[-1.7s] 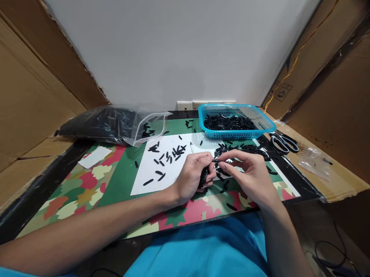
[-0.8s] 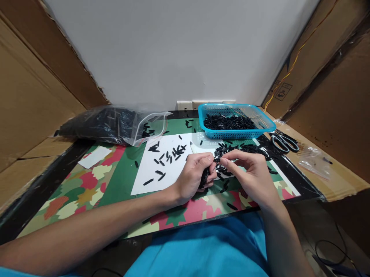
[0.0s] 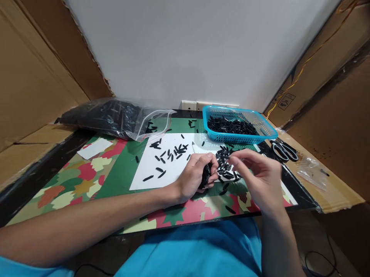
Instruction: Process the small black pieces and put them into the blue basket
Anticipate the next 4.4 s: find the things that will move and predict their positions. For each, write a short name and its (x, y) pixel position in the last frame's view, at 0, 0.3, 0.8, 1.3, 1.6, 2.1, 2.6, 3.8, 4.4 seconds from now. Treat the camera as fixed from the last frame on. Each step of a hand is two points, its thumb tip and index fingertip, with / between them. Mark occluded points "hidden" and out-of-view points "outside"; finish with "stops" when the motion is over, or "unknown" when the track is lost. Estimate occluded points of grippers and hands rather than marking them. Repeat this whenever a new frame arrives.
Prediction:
small black piece: (229, 158) (301, 110) hidden hidden hidden hidden hidden hidden hidden
small black piece: hidden hidden (205, 168) (220, 163) (217, 163) (218, 162) stops
left hand: (217, 152)/(213, 171) (214, 147)/(213, 171) (211, 146)/(213, 168) (219, 156)/(213, 172) (219, 157)/(214, 173) (219, 156)/(213, 171) (220, 157)/(213, 172) (224, 157)/(213, 173) (220, 156)/(213, 171)
right hand: (230, 159)/(229, 163) (311, 112)/(304, 108) (207, 172)/(200, 171) (227, 165)/(224, 164) (225, 166)/(221, 166) (225, 164)/(221, 164) (222, 164)/(222, 169) (221, 166)/(218, 164) (224, 162)/(221, 166)

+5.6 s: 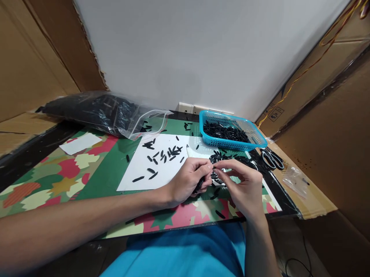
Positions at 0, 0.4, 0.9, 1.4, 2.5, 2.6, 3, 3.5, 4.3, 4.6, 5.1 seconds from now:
bunch of small black pieces: (199, 185) (199, 184) (198, 189) (198, 188) (198, 187) (198, 187) (200, 172) (198, 167) (198, 185) stops

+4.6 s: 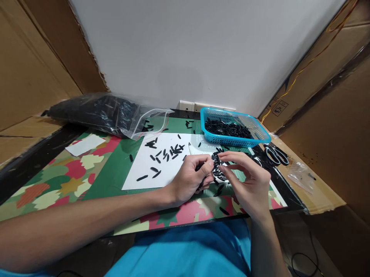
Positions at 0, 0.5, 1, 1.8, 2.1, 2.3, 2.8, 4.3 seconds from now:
bunch of small black pieces: (201, 183) (201, 184) (200, 179) (199, 175) (201, 174) (203, 180) (201, 179) (198, 183)
small black piece: (217, 161) (215, 164) (216, 164) (245, 119) hidden hidden hidden hidden
small black piece: hidden hidden hidden hidden hidden hidden (206, 172) (215, 166)
left hand: (220, 160)/(206, 175) (219, 160)/(206, 176) (215, 155)/(205, 173) (210, 154)/(205, 171) (210, 149)/(212, 176) (214, 151)/(213, 177) (216, 153)/(212, 177) (220, 159)/(213, 177)
right hand: (222, 166)/(220, 162) (219, 168)/(217, 167) (219, 166)/(219, 168) (248, 125)/(250, 119) (222, 153)/(218, 153) (210, 170)/(203, 172) (212, 174)/(204, 172) (221, 168)/(218, 168)

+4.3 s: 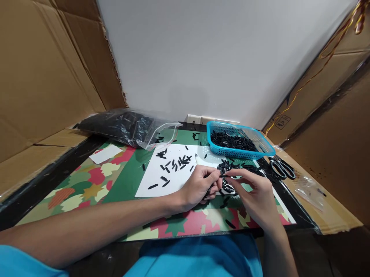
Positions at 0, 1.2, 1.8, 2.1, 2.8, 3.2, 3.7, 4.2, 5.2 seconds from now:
small black piece: hidden hidden hidden hidden hidden hidden (215, 181) (216, 182) (224, 172)
left hand: (228, 170)/(220, 187) (228, 170)/(221, 186) (227, 169)/(221, 188) (228, 171)/(221, 190) (222, 169)/(220, 188) (223, 164)/(221, 190) (221, 165)/(222, 185) (221, 164)/(221, 188) (226, 169)/(220, 184)
right hand: (229, 178)/(225, 178) (229, 179)/(226, 181) (231, 175)/(231, 189) (230, 174)/(233, 192) (233, 164)/(235, 173) (218, 184)/(214, 186) (219, 181)/(217, 183) (219, 184)/(217, 184) (228, 177)/(227, 172)

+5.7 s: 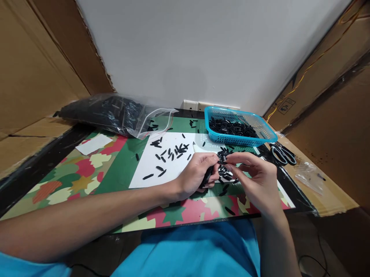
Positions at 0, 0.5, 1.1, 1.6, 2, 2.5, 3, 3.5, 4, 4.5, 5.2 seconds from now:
small black piece: (222, 162) (221, 164) (222, 162) (308, 110) hidden hidden hidden hidden hidden hidden hidden
small black piece: hidden hidden hidden hidden hidden (212, 170) (211, 171) (223, 159) (222, 160) (222, 160) (221, 163)
right hand: (227, 165)/(226, 162) (227, 163)/(224, 165) (226, 161)/(224, 168) (254, 144)/(254, 139) (235, 160)/(229, 161) (219, 172)/(213, 170) (215, 172)/(213, 173) (231, 161)/(227, 162) (225, 161)/(222, 164) stops

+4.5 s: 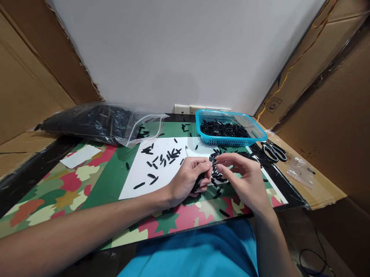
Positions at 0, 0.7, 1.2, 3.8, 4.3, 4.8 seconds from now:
small black piece: (214, 163) (213, 167) (211, 166) hidden hidden (204, 164)

